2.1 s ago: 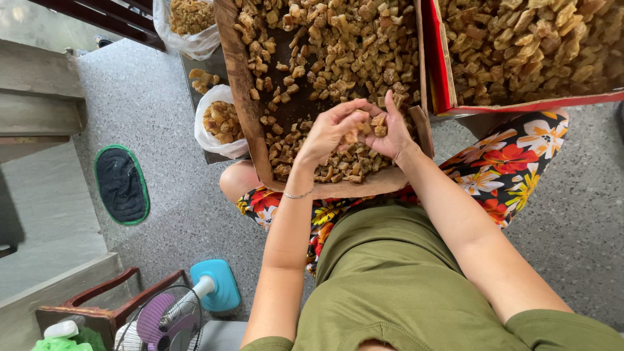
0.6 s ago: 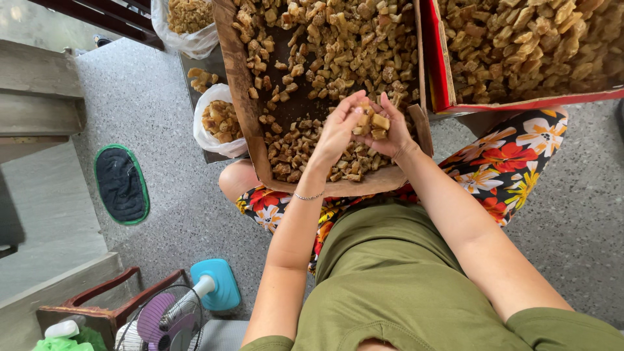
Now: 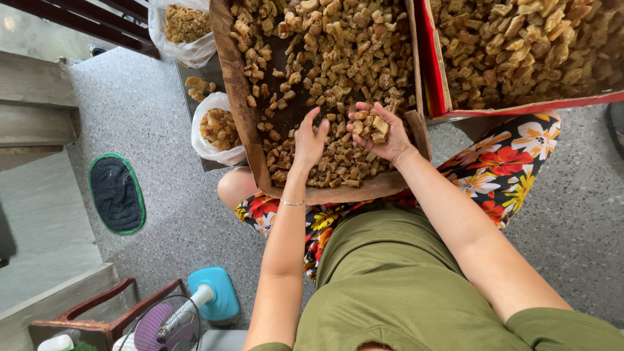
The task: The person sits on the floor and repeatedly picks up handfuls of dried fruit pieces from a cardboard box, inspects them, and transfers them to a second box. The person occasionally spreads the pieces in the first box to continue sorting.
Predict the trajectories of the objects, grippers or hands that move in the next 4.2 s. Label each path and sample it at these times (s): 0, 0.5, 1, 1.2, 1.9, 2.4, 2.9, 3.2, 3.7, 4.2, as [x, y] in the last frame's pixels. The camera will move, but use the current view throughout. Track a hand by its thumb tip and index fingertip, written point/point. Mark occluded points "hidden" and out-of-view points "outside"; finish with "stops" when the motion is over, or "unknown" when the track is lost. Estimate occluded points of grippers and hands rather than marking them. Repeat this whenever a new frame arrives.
handful of dried fruit pieces: [371, 127] [488, 34] hidden hidden hidden hidden hidden hidden hidden hidden
handful of dried fruit pieces: hidden hidden hidden hidden [345, 125] [363, 121] [364, 125] [365, 127] [380, 117] [383, 114]
left hand: [328, 119]/[318, 103] [358, 152]/[341, 127] [385, 131]/[377, 104] [391, 147]/[393, 116] [352, 136]/[347, 112] [344, 130]/[351, 96] [340, 126]/[345, 100] [346, 120]/[346, 101] [330, 115]/[329, 101] [336, 156]/[334, 135]
right hand: [378, 101]/[358, 105] [511, 2]/[493, 7] unknown

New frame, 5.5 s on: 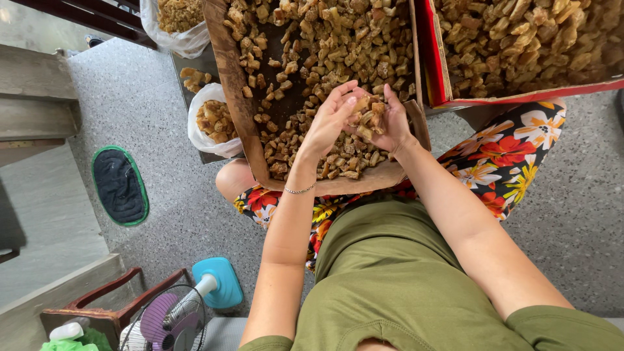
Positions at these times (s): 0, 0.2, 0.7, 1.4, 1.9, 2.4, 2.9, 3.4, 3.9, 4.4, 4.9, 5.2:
handful of dried fruit pieces: [368, 116] [367, 115] [372, 111] [378, 110] [376, 109] [376, 111] [370, 110] [365, 111] [367, 111] [366, 114] [368, 112] [384, 103]
left hand: [351, 96]/[354, 82] [336, 104]/[336, 86] [302, 163]/[278, 139] [298, 121]/[297, 116] [284, 115]/[287, 107] [278, 129]/[280, 121] [290, 115]/[302, 115] [317, 102]/[336, 112] [326, 106]/[343, 111] [339, 114]/[344, 96] [340, 115]/[343, 89] [360, 146]/[337, 109]
right hand: [388, 83]/[352, 89] [379, 89]/[357, 89] [385, 83]/[366, 85] [395, 83]/[376, 83] [391, 83]/[374, 84] [389, 84]/[373, 86] [390, 83]/[364, 86] [387, 84]/[357, 87] [390, 83]/[359, 86] [387, 86]/[356, 88] [386, 87]/[360, 90] [407, 70]/[380, 69]

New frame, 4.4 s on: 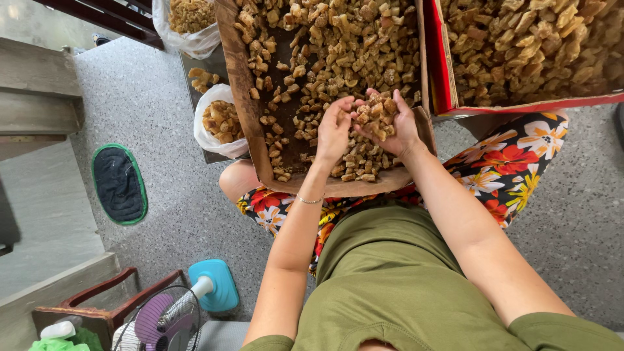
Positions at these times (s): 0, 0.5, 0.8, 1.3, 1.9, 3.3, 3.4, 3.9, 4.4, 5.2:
handful of dried fruit pieces: [376, 116] [378, 115] [395, 106] hidden hidden hidden hidden hidden hidden hidden
left hand: [350, 115]/[356, 97] [352, 116]/[355, 90] [369, 148]/[347, 110] [375, 160]/[360, 124] [351, 159]/[344, 139] [324, 108]/[329, 78] [331, 104]/[330, 79] [323, 117]/[319, 106] [346, 102]/[361, 101] [339, 105]/[348, 93]
right hand: [398, 89]/[368, 90] [397, 90]/[372, 92] [420, 75]/[393, 73] outside [393, 89]/[388, 89] [401, 91]/[378, 98] [400, 91]/[386, 99] [399, 92]/[381, 91] [401, 90]/[368, 96] [409, 92]/[370, 93]

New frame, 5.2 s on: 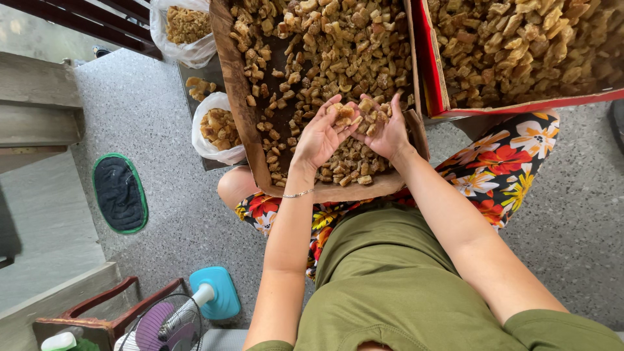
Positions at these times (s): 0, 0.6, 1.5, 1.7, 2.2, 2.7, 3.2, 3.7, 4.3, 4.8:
handful of dried fruit pieces: [371, 115] [374, 122] [492, 13] hidden hidden hidden hidden hidden hidden hidden
handful of dried fruit pieces: hidden hidden hidden hidden [335, 133] [358, 123] [390, 113] [379, 114] [368, 126] [379, 123]
left hand: [331, 110]/[340, 97] [364, 126]/[376, 101] [321, 156]/[302, 140] [329, 154]/[312, 141] [339, 142]/[339, 122] [339, 134]/[356, 99] [329, 121]/[334, 98] [331, 129]/[332, 118] [350, 129]/[361, 107] [338, 95]/[342, 87]
right hand: [399, 95]/[361, 97] [394, 94]/[359, 98] outside outside [378, 86]/[365, 88] [384, 98]/[354, 103] [402, 86]/[387, 92] [401, 87]/[377, 88] [378, 99]/[358, 105] [396, 96]/[376, 96]

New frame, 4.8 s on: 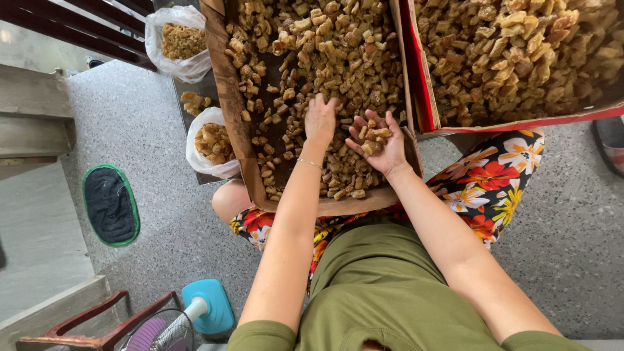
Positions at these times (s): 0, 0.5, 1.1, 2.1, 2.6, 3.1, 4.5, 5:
handful of dried fruit pieces: [373, 137] [366, 138] [368, 142] [372, 137] [372, 140] [360, 148] [362, 144] [427, 62]
pale dried fruit piece: hidden [334, 115] [193, 155] hidden hidden hidden hidden hidden
left hand: [333, 110]/[338, 101] [328, 119]/[331, 109] [193, 157]/[188, 154] [226, 151]/[219, 142] [328, 136]/[319, 114] [341, 151]/[333, 128] [349, 143]/[345, 127] [350, 176]/[335, 142]
right hand: [390, 112]/[371, 112] [382, 113]/[358, 114] [386, 115]/[359, 122] [393, 116]/[366, 116] [391, 115]/[368, 118] [364, 121]/[349, 126] [373, 118]/[356, 124] [458, 26]/[429, 40]

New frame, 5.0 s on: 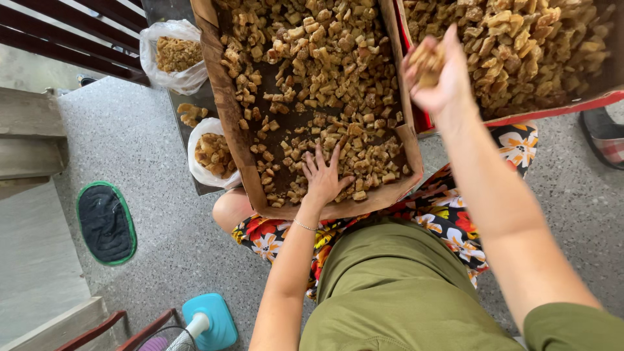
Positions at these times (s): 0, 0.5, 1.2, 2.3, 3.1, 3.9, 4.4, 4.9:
heap of dried fruit pieces: [326, 78] [326, 78] [321, 95] [319, 96] [327, 101] [337, 130] [323, 124] [315, 108]
left hand: [354, 177]/[337, 144] [349, 166]/[336, 144] [299, 62]/[293, 54] [263, 37]/[254, 26] [322, 81]/[314, 62] outside [285, 67]/[280, 61] [303, 110]/[300, 89]

